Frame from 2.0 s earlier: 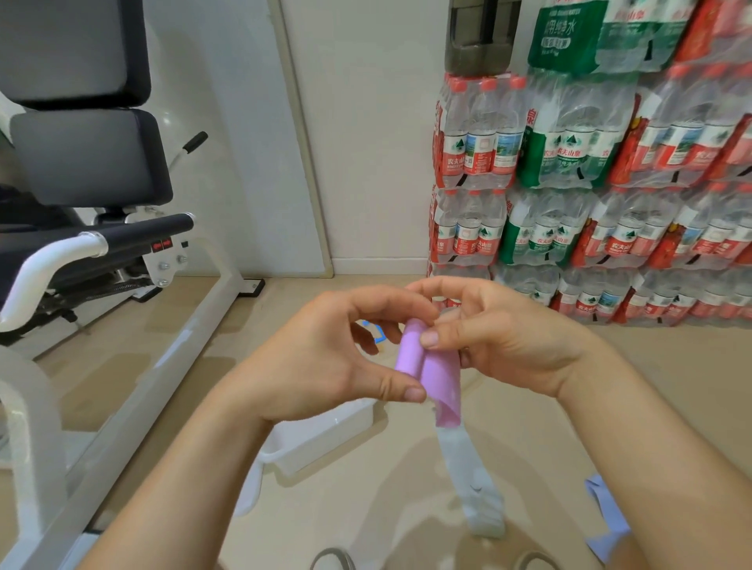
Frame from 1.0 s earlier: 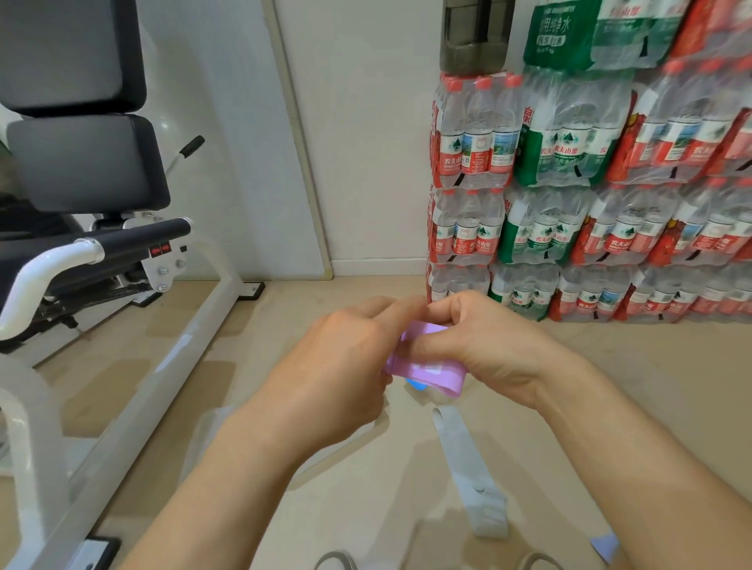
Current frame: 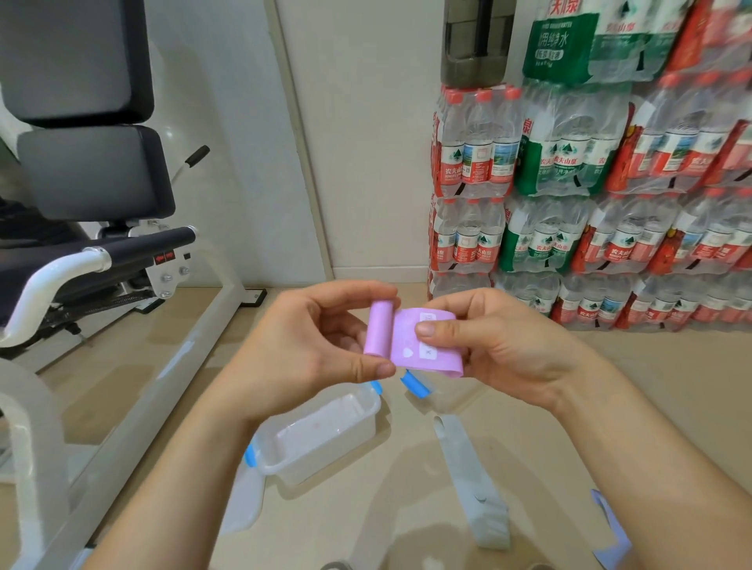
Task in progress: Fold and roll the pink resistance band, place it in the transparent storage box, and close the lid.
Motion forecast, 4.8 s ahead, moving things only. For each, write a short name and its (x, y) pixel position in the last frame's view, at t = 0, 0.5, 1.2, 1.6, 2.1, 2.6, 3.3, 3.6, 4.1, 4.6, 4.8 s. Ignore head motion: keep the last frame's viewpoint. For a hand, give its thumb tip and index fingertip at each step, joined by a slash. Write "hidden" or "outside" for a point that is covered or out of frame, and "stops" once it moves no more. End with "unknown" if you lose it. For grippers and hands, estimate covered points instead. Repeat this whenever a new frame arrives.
pink resistance band: (411, 337) (406, 344) (411, 330) (400, 345) (402, 323) (396, 327) (388, 316) (398, 316) (406, 279) (410, 305) (390, 318)
left hand: (399, 385)/(403, 298) (382, 371)/(413, 314) (425, 365)/(423, 284) (395, 379)/(418, 299) (393, 306)/(399, 307) (400, 328)/(399, 311) (400, 332)/(389, 286) (392, 307)/(390, 302) (394, 293)/(401, 272) (428, 309)/(432, 280) (417, 311)/(419, 302)
right hand: (411, 342)/(391, 332) (396, 341)/(386, 343) (393, 324)/(384, 321) (389, 327)/(379, 336) (397, 306)/(397, 309) (398, 316)/(405, 315) (399, 331)/(403, 315) (399, 332)/(408, 308) (397, 297)/(391, 270) (408, 319)/(403, 316) (389, 335)/(387, 324)

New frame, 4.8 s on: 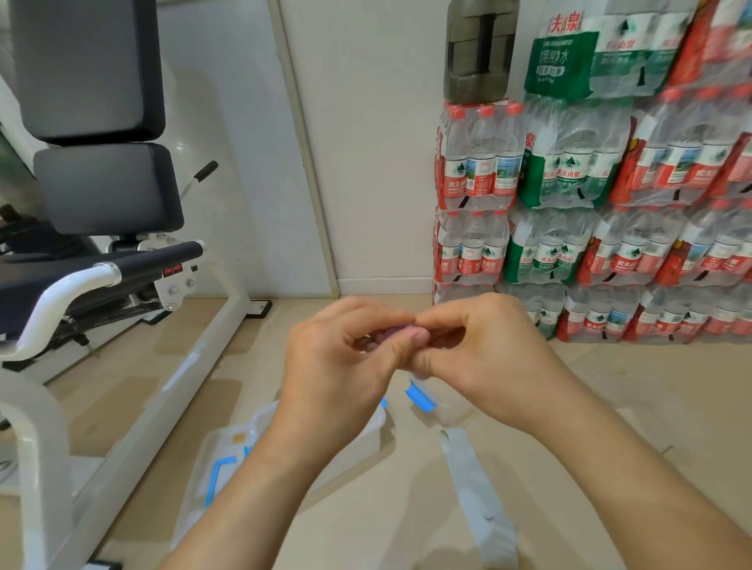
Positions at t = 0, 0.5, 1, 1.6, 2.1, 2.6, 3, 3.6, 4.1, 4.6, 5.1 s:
pink resistance band: (394, 335) (421, 330) (432, 367) (487, 336) outside outside (747, 482) (660, 449) (567, 381) (507, 371) (442, 369)
left hand: (421, 329)/(423, 319) (422, 341)/(397, 332) (476, 421)/(475, 318) (557, 399)/(545, 256) outside outside (731, 485)/(750, 472) (652, 445)/(655, 437) (576, 390)/(572, 368) (520, 382)/(514, 368) (394, 384)/(400, 382)
right hand: (394, 352)/(391, 341) (425, 336)/(419, 316) (431, 359)/(407, 312) (478, 352)/(464, 278) outside/(716, 484) outside (750, 486)/(735, 475) (662, 448)/(651, 443) (566, 375)/(564, 376) (501, 369)/(502, 376) (440, 367)/(440, 367)

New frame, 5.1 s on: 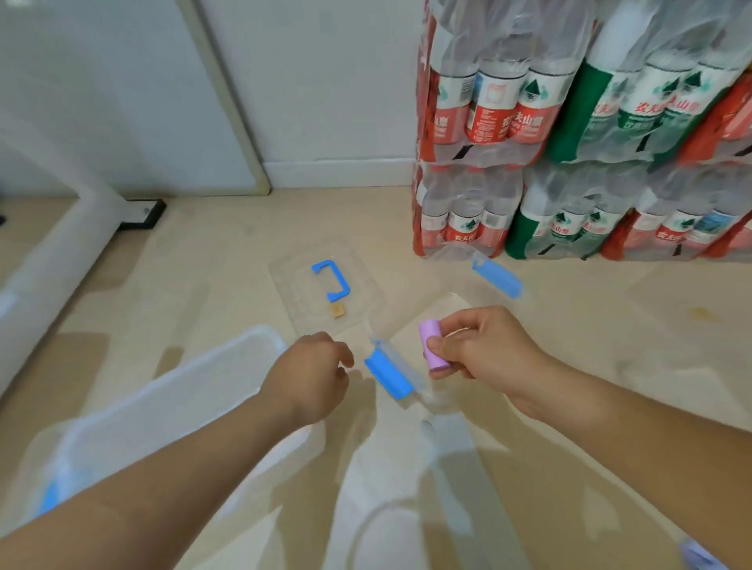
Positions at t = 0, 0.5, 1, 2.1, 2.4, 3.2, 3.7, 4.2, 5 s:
pink resistance band: (434, 346) (393, 350) (419, 312) (401, 323) (391, 341) (379, 337) stops
transparent lid with blue handle: (327, 288) (327, 288) (327, 288) (327, 288) (327, 288) (327, 288) (327, 288) (327, 288) (310, 271)
left hand: (340, 364)/(354, 355) (316, 342)/(317, 348) (326, 323)/(329, 319) (385, 295)/(388, 286) (344, 305)/(367, 298) (362, 315)/(368, 302) (358, 301)/(368, 299) (319, 305)/(330, 296) (257, 296)/(260, 289)
right hand: (430, 341)/(430, 342) (390, 348)/(390, 351) (419, 317)/(415, 313) (404, 323)/(400, 323) (394, 340)/(390, 350) (371, 340)/(380, 330) (384, 336)/(391, 328) (401, 312)/(416, 326) (343, 242)/(347, 248)

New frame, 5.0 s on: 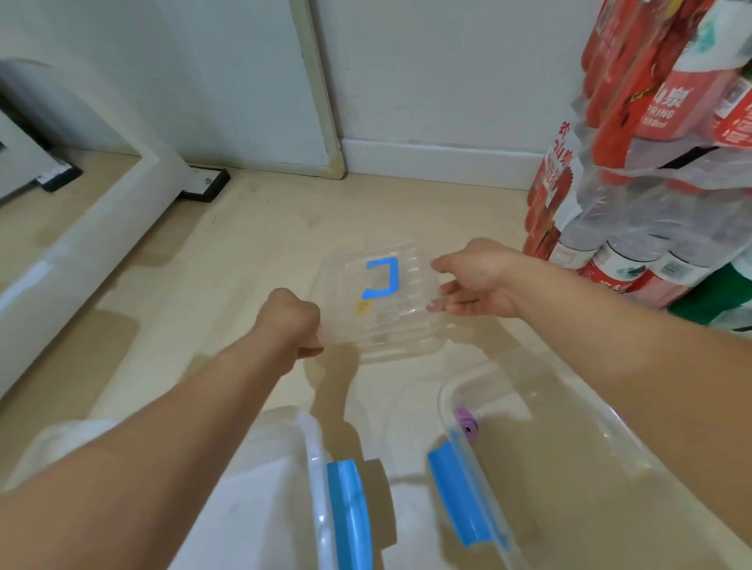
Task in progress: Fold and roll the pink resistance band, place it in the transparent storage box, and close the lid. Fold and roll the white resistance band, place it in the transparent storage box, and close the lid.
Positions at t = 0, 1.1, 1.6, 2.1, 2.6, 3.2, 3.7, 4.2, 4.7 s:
transparent lid with blue handle: (378, 296) (618, 459) (613, 465) (606, 462) (597, 457) (596, 450) (626, 513) stops
left hand: (304, 324)/(310, 313) (471, 371)/(493, 347) (473, 390)/(476, 382) (516, 476)/(473, 401) (483, 470)/(474, 426) (504, 459)/(469, 405) (648, 557)/outside outside outside
right hand: (433, 268)/(437, 278) (749, 429)/(735, 421) (732, 427)/(738, 444) (732, 440)/(691, 412) (721, 429)/(681, 404) (727, 421)/(713, 414) outside unknown

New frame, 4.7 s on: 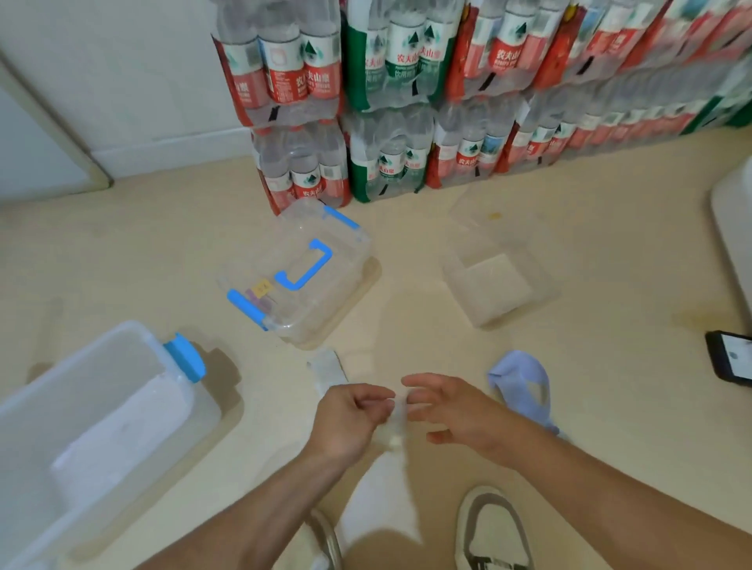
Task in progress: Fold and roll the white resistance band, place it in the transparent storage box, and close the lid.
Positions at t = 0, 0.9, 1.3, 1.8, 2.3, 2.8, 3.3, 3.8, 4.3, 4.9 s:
white resistance band: (370, 405) hidden (347, 138) (371, 377) (257, 183) (485, 429) (326, 401) (283, 319) (346, 449) (368, 460)

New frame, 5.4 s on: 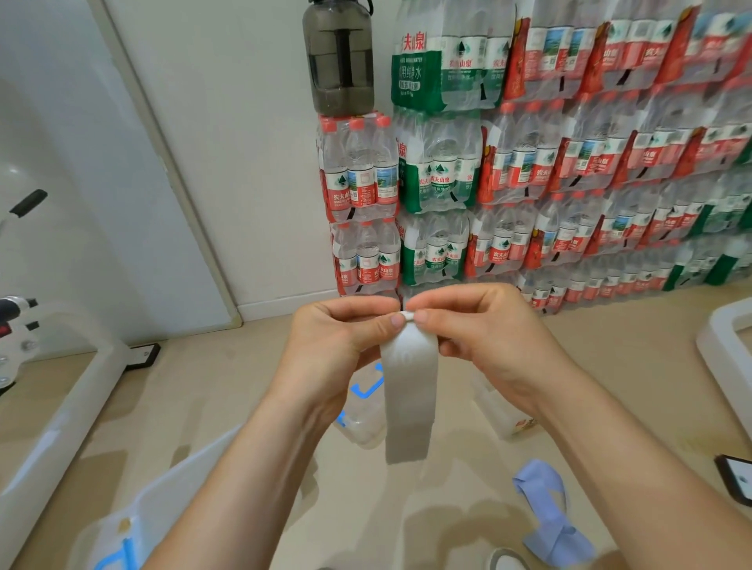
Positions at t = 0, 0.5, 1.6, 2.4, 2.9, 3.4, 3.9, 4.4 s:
white resistance band: (410, 388) (421, 409) (422, 397) (397, 398) (410, 414) (404, 367) (389, 408) (404, 387)
left hand: (404, 321)/(401, 309) (406, 324)/(412, 317) (403, 313)/(418, 319) (387, 323)/(398, 319) (393, 332)/(402, 319) (396, 311)/(405, 311) (393, 325)/(393, 309) (399, 328)/(388, 294)
right hand: (412, 316)/(402, 310) (419, 325)/(416, 320) (414, 325)/(414, 314) (407, 323)/(402, 308) (406, 333)/(400, 320) (412, 326)/(409, 309) (410, 321)/(383, 325) (414, 315)/(410, 301)

